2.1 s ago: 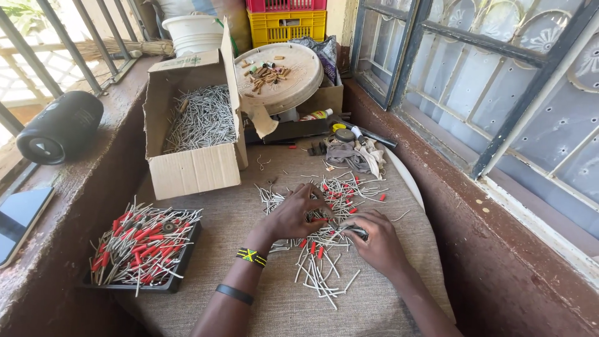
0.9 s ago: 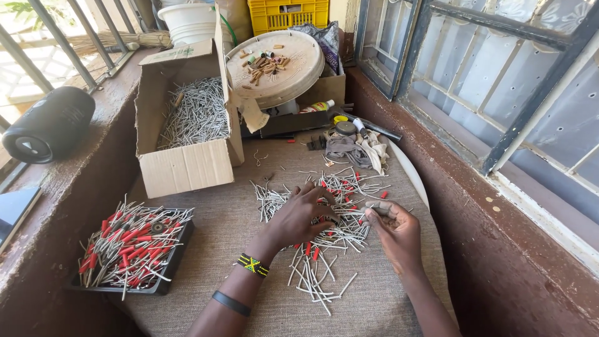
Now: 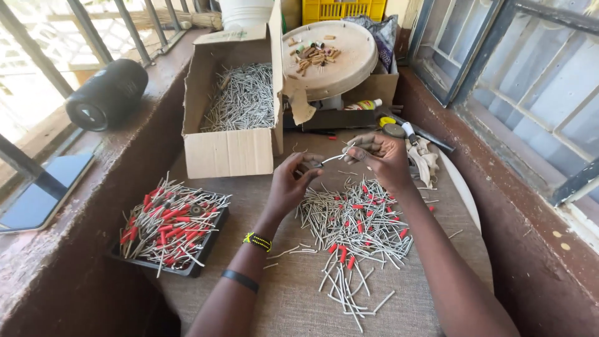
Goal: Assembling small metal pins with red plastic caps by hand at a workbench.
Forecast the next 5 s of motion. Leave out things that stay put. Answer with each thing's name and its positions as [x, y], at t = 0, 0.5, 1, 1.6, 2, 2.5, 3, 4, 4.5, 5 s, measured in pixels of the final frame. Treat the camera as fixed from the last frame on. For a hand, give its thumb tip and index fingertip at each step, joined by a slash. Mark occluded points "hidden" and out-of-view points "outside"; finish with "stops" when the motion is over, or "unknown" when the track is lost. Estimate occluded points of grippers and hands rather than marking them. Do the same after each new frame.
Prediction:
dark grey plastic cap: [317, 165] [327, 171] [328, 170] [328, 168] [325, 165] [321, 163] [324, 164] stops
left hand: [325, 172]/[318, 160] [333, 173]/[322, 178] [329, 175]/[326, 170] [329, 171]/[327, 167] [325, 169]/[324, 162] [319, 167]/[318, 159] [322, 166]/[323, 158] stops
right hand: [349, 150]/[349, 144] [338, 162]/[337, 156] [337, 164]/[337, 158] [333, 167]/[337, 163] [336, 160]/[339, 152] [329, 220]/[324, 206] [322, 196]/[321, 191] [344, 161]/[341, 157] [341, 167]/[341, 156] [339, 154]/[337, 155]

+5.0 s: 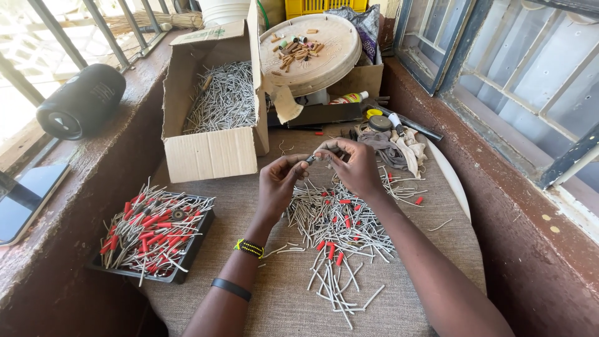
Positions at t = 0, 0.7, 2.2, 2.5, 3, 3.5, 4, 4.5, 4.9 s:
left hand: [306, 164]/[307, 156] [299, 159]/[298, 154] [300, 163]/[300, 156] [303, 165]/[302, 158] [309, 168]/[306, 161] [300, 161]/[298, 155] [303, 163]/[301, 157] [303, 162]/[304, 157] [293, 160]/[301, 154]
right hand: [320, 148]/[318, 150] [302, 201]/[306, 187] [325, 156]/[320, 152] [323, 158]/[320, 152] [321, 164]/[313, 158] [326, 154]/[324, 148] [325, 160]/[325, 156] [326, 159]/[322, 150] [315, 170]/[309, 151]

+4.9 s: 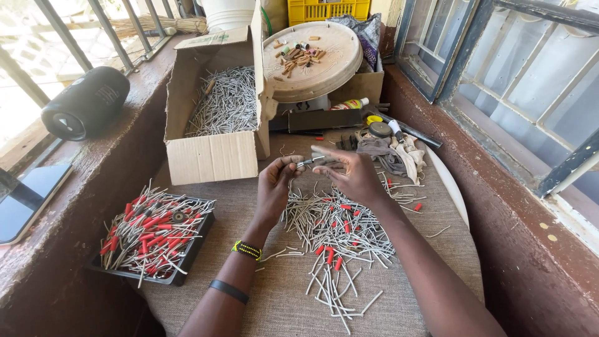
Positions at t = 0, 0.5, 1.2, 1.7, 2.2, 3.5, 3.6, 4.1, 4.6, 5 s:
dark grey plastic cap: [307, 163] [309, 170] [316, 163] [315, 169] [298, 159] [303, 160] [305, 161] [308, 162] [293, 155] [297, 157]
grey metal pin: [317, 158] [302, 171] [306, 164] [308, 170] [311, 159] [313, 158] [313, 158] [315, 160] [304, 150] [310, 153]
left hand: [294, 165]/[303, 159] [291, 164]/[299, 149] [304, 167]/[305, 156] [315, 175]/[312, 156] [289, 160]/[296, 155] [298, 162]/[304, 160] [299, 163]/[305, 160] [304, 165]/[308, 161] [288, 158]/[292, 155] [293, 160]/[297, 156]
right hand: [316, 175]/[311, 155] [318, 173]/[311, 165] [321, 162]/[321, 156] [321, 162]/[317, 162] [313, 195]/[308, 187] [319, 157]/[322, 152] [319, 158]/[320, 153] [320, 160]/[323, 157] [315, 188]/[314, 182] [304, 209]/[303, 204]

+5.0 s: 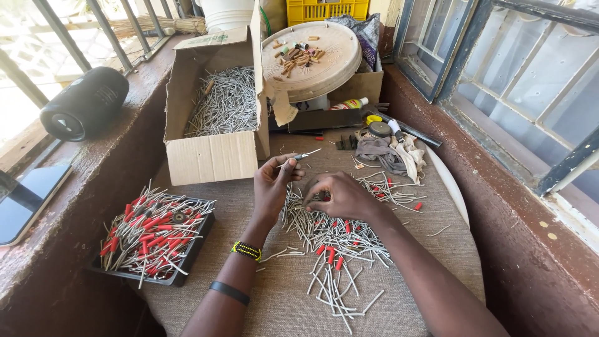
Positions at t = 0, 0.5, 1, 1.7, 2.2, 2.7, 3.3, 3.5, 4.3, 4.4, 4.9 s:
dark grey plastic cap: [298, 157] [302, 162] [310, 166] [308, 166] [293, 159] [298, 160] [307, 165] [308, 164] [292, 159] [271, 164] hidden
grey metal pin: hidden [316, 158] [321, 165] [321, 164] [304, 153] [310, 153] [320, 162] [321, 160] [303, 158] [282, 162] hidden
grey metal pin: hidden hidden hidden hidden hidden [307, 177] [324, 162] [323, 162] [304, 161] [283, 165] hidden
left hand: [294, 160]/[298, 156] [299, 163]/[301, 158] [306, 170]/[308, 162] [305, 169]/[306, 161] [292, 162]/[293, 157] [297, 164]/[297, 155] [307, 169]/[306, 160] [306, 168]/[306, 161] [290, 163]/[291, 158] [269, 169]/[269, 159] [139, 204]/[138, 202]
right hand: [305, 209]/[303, 204] [332, 158]/[327, 153] [326, 166]/[325, 161] [324, 166]/[324, 161] [309, 205]/[305, 200] [315, 176]/[311, 174] [327, 163]/[329, 154] [327, 162]/[329, 151] [320, 181]/[320, 162] [320, 184]/[320, 174] [316, 188]/[312, 184]

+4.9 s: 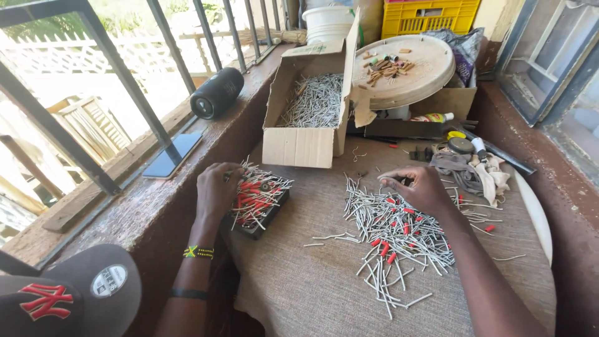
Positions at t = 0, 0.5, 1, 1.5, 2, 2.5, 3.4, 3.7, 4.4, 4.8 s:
red plastic cap: hidden hidden hidden hidden [399, 195] [395, 182] [374, 183] [367, 193] [374, 169] [374, 166]
grey metal pin: hidden hidden hidden hidden [426, 178] [443, 185] [433, 187] [404, 188] [390, 168] [391, 166]
left hand: [242, 170]/[241, 169] [333, 167]/[336, 169] [355, 181]/[361, 180] [421, 226]/[420, 193] [400, 200]/[402, 197] [390, 184]/[394, 182] [371, 183]/[375, 182] [361, 189]/[371, 193] [370, 168]/[372, 166] [369, 166]/[373, 163]
right hand: [383, 184]/[380, 180] [394, 178]/[393, 173] [423, 168]/[421, 167] [422, 183]/[416, 183] [423, 174]/[420, 167] [439, 166]/[441, 161] [432, 162]/[431, 155] [399, 173]/[397, 163] [408, 163]/[406, 157] [410, 162]/[408, 156]

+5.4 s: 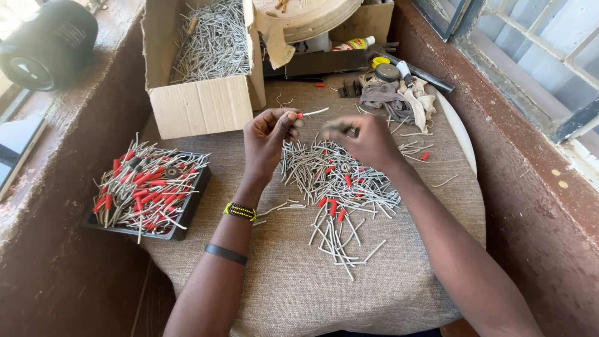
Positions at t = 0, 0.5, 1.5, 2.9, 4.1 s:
red plastic cap: [299, 115] [301, 118] [306, 119] [311, 123] [311, 126]
grey metal pin: [315, 112] [319, 120] [321, 115] [328, 114] [327, 123]
grey metal pin: hidden [338, 129] [323, 118] [330, 116] [330, 124]
left hand: [294, 114]/[298, 112] [295, 114]/[302, 115] [301, 117]/[306, 115] [316, 123]/[315, 119] [313, 126]/[313, 124]
right hand: [324, 134]/[323, 128] [345, 135]/[338, 129] [336, 117]/[337, 112] [347, 106]/[344, 107] [334, 116]/[334, 116]

